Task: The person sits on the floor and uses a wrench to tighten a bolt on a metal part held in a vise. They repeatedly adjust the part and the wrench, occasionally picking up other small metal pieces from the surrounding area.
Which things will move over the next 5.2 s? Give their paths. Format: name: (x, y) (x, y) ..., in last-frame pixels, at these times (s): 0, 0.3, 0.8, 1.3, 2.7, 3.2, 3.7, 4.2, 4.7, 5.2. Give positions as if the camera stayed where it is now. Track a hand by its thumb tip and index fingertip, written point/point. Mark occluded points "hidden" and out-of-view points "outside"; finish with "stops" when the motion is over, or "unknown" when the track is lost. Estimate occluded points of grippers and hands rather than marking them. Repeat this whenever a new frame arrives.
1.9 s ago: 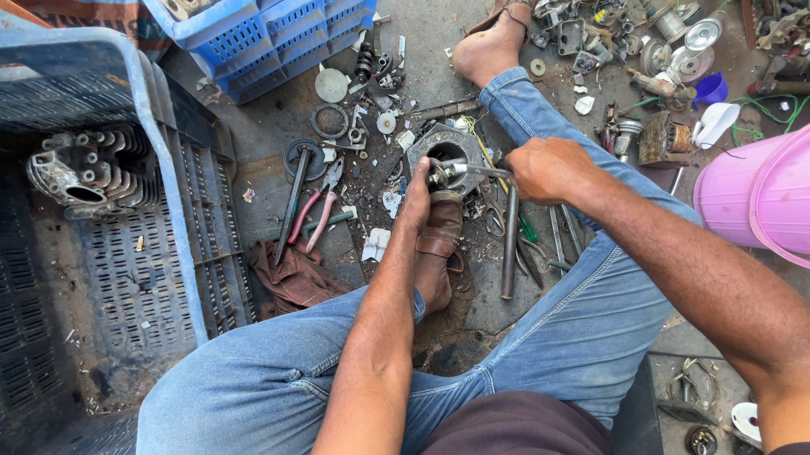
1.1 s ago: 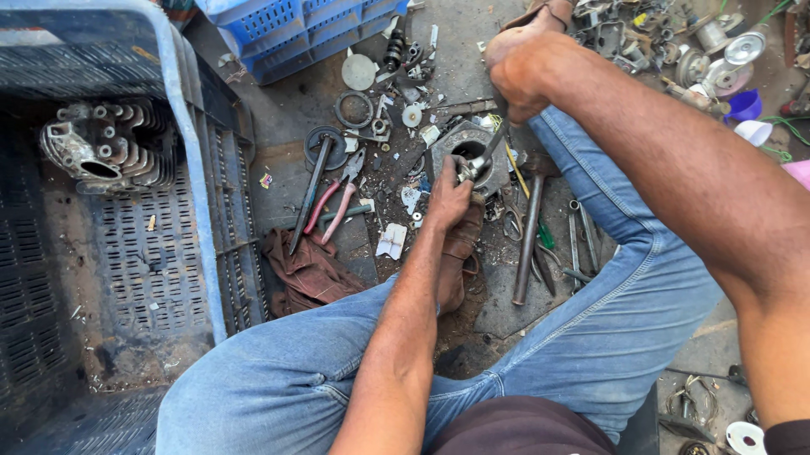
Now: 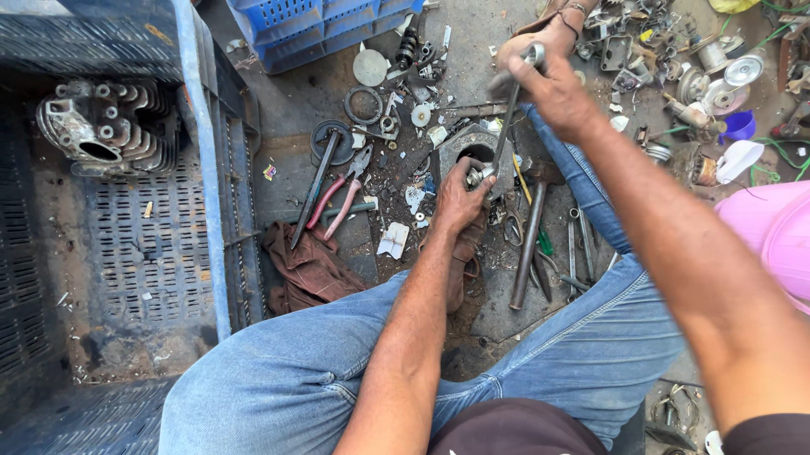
large ring wrench: (509, 116) (502, 122) (499, 131) (496, 131) (489, 222) (503, 225) (492, 231) stops
left hand: (493, 181)/(481, 169) (490, 186)/(472, 168) (490, 186)/(468, 166) (491, 186)/(468, 166) (484, 180)/(464, 166) (482, 179)/(466, 165) (475, 181)/(465, 164) (472, 179)/(461, 165) (460, 176)/(459, 170) (458, 179)/(457, 173)
right hand: (510, 62)/(507, 67) (517, 29)/(497, 55) (514, 14)/(501, 39) (507, 26)/(497, 52) (482, 226)/(494, 203) (494, 227)/(509, 222) (472, 161)/(479, 167) (477, 169)/(473, 172) (476, 175)/(474, 170) (475, 177)/(476, 171)

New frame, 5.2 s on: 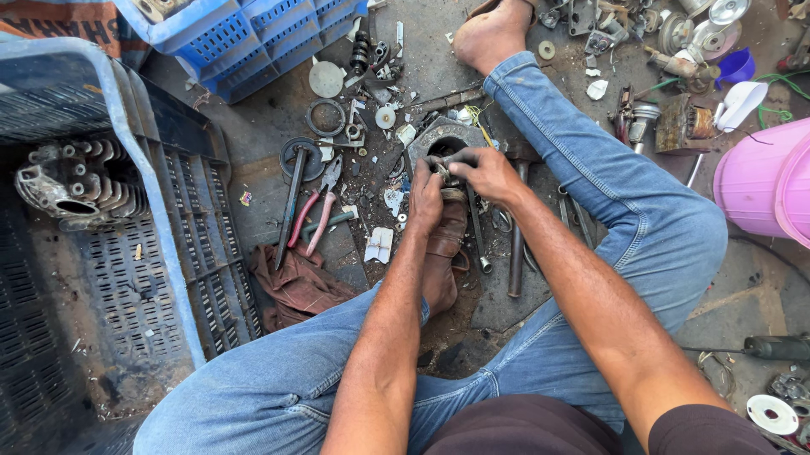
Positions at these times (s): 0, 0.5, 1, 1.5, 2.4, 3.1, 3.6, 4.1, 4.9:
small metal valve fitting: (440, 169) (432, 174) (416, 176) (411, 172) (396, 172) (379, 170) (385, 170) (429, 131) (499, 240)
small metal nut: (451, 167) (478, 168) (615, 226) (658, 413) (659, 413) hidden hidden hidden hidden
round metal disc with holes: hidden hidden hidden hidden hidden (700, 449) (704, 448) (686, 410) (599, 234)
left hand: (435, 174)/(436, 168) (436, 184)/(433, 161) (422, 179)/(410, 168) (412, 180)/(408, 169) (388, 182)/(390, 169) (372, 180)/(374, 168) (384, 175)/(385, 161) (424, 149)/(423, 134) (476, 249)/(492, 232)
right hand: (451, 170)/(452, 164) (479, 180)/(480, 163) (620, 236)/(623, 215) (648, 404)/(647, 403) (668, 403)/(669, 406) (700, 439)/(707, 444) (717, 450)/(724, 450) unknown

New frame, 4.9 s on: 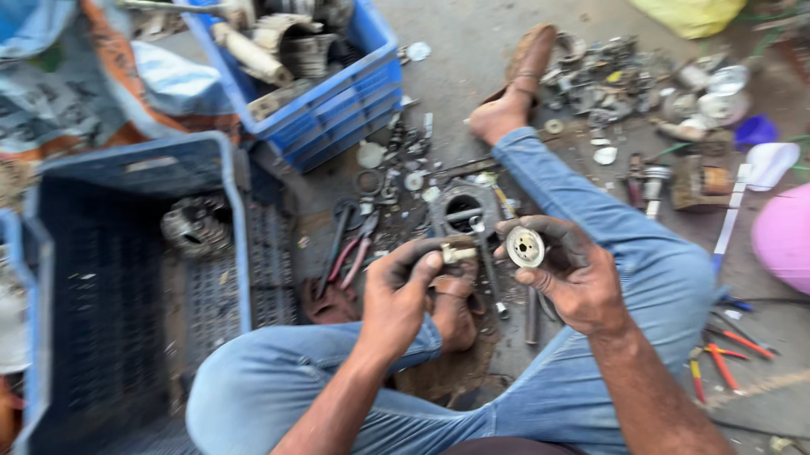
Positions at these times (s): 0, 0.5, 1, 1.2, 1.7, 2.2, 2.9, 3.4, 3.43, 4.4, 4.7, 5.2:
small metal valve fitting: (456, 254) (421, 273) (415, 270) (413, 270) (427, 260) (427, 260) (471, 260) (501, 284) (500, 284) (499, 282) (497, 285) (487, 283)
round metal disc with holes: (525, 246) (777, 329) outside outside outside hidden hidden hidden hidden hidden hidden hidden
left hand: (437, 259)/(452, 249) (418, 257)/(416, 249) unknown
right hand: (520, 272)/(523, 226) (767, 343)/(767, 336) outside outside outside outside outside (511, 304)/(519, 268) (507, 300)/(512, 267) (503, 284)/(513, 274) (499, 291)/(506, 280) (496, 289)/(502, 282)

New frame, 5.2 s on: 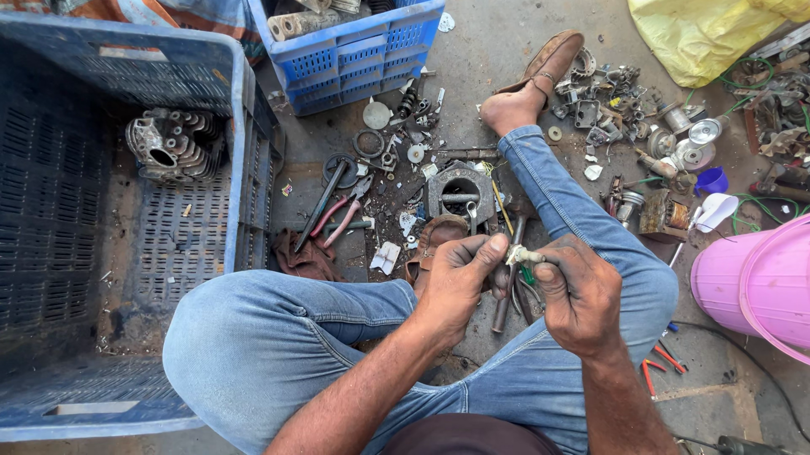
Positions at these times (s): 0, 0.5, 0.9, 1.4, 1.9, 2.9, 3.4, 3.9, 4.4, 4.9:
small metal valve fitting: (523, 255) (532, 251) (574, 262) (695, 375) outside (729, 386) (518, 241) (443, 202) (441, 202) (438, 208)
left hand: (500, 240)/(511, 265) (509, 255)/(516, 251) (503, 256)/(505, 254) (461, 245)/(462, 247) (425, 237)/(429, 250) (451, 235)/(458, 238) (425, 207)/(427, 201) (403, 197)/(404, 191) (408, 192)/(406, 186) (431, 214)/(430, 202)
right hand: (534, 261)/(534, 257) (540, 255)/(539, 244) (597, 263)/(584, 259) (705, 381)/(702, 375) outside (750, 396)/(752, 388) (523, 242)/(526, 237) (443, 198)/(448, 197) (444, 201)/(448, 199) (447, 208)/(450, 204)

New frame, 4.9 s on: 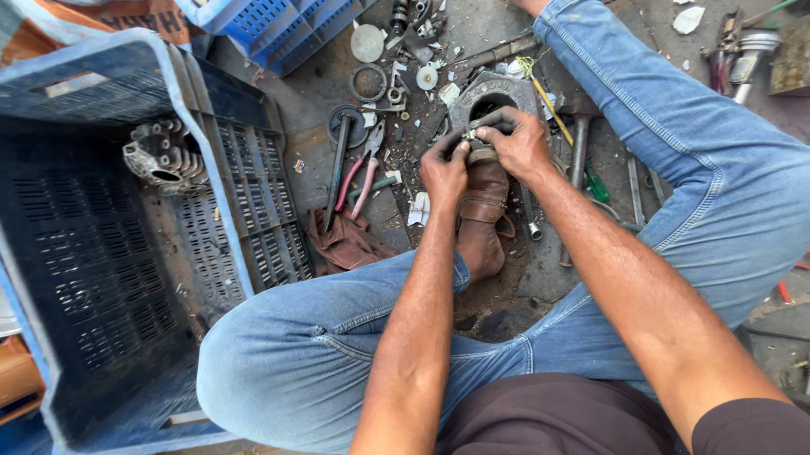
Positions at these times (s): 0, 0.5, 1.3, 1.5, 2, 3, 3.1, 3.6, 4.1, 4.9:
large ring wrench: (528, 206) (522, 175) (519, 175) (523, 169) (514, 173) (557, 164) (563, 170) outside (753, 183) (747, 158)
small metal valve fitting: (471, 135) (476, 132) (477, 132) (479, 131) (479, 131) (468, 143) (466, 140) (463, 139) (458, 141) (449, 141)
slim ring wrench: hidden hidden hidden hidden hidden hidden hidden hidden (649, 198) (632, 194)
right hand: (482, 132)/(485, 125) (519, 180)/(532, 176) (512, 174)/(522, 184) (513, 168)/(530, 178) (513, 182)/(517, 163) (555, 188)/(574, 169) (556, 187)/(579, 162) outside (744, 212)/(748, 209) (628, 204)/(635, 202)

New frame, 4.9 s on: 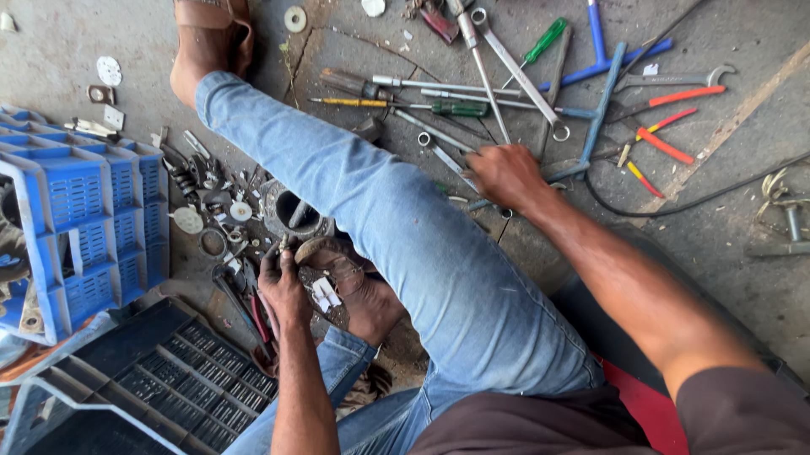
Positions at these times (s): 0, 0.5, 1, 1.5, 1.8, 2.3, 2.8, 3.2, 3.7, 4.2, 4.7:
small metal valve fitting: (285, 246) (290, 240) (299, 228) (298, 225) (298, 224) (298, 222) (297, 225) (298, 225) (299, 223) stops
slim ring wrench: (458, 171) (484, 135) (269, 276) (345, 264) (352, 242) (338, 244) (342, 241) (344, 233) (326, 232) (346, 239) (342, 218)
left hand: (286, 251)/(285, 240) (291, 247)/(288, 237) (301, 233)/(296, 224) (299, 234)/(291, 225) (301, 231)/(293, 225) (301, 229)/(294, 224) (298, 232)/(293, 227) (299, 232)/(294, 227) (302, 230)/(298, 227) stops
right hand: (468, 175)/(475, 166) (478, 123)/(492, 126) (322, 285)/(309, 255) (346, 252)/(348, 244) (346, 230)/(345, 221) (328, 233)/(337, 232) (335, 236)/(338, 223) (341, 227)/(367, 228) (339, 234)/(358, 220) (352, 237)/(357, 224) (350, 215)/(360, 203)

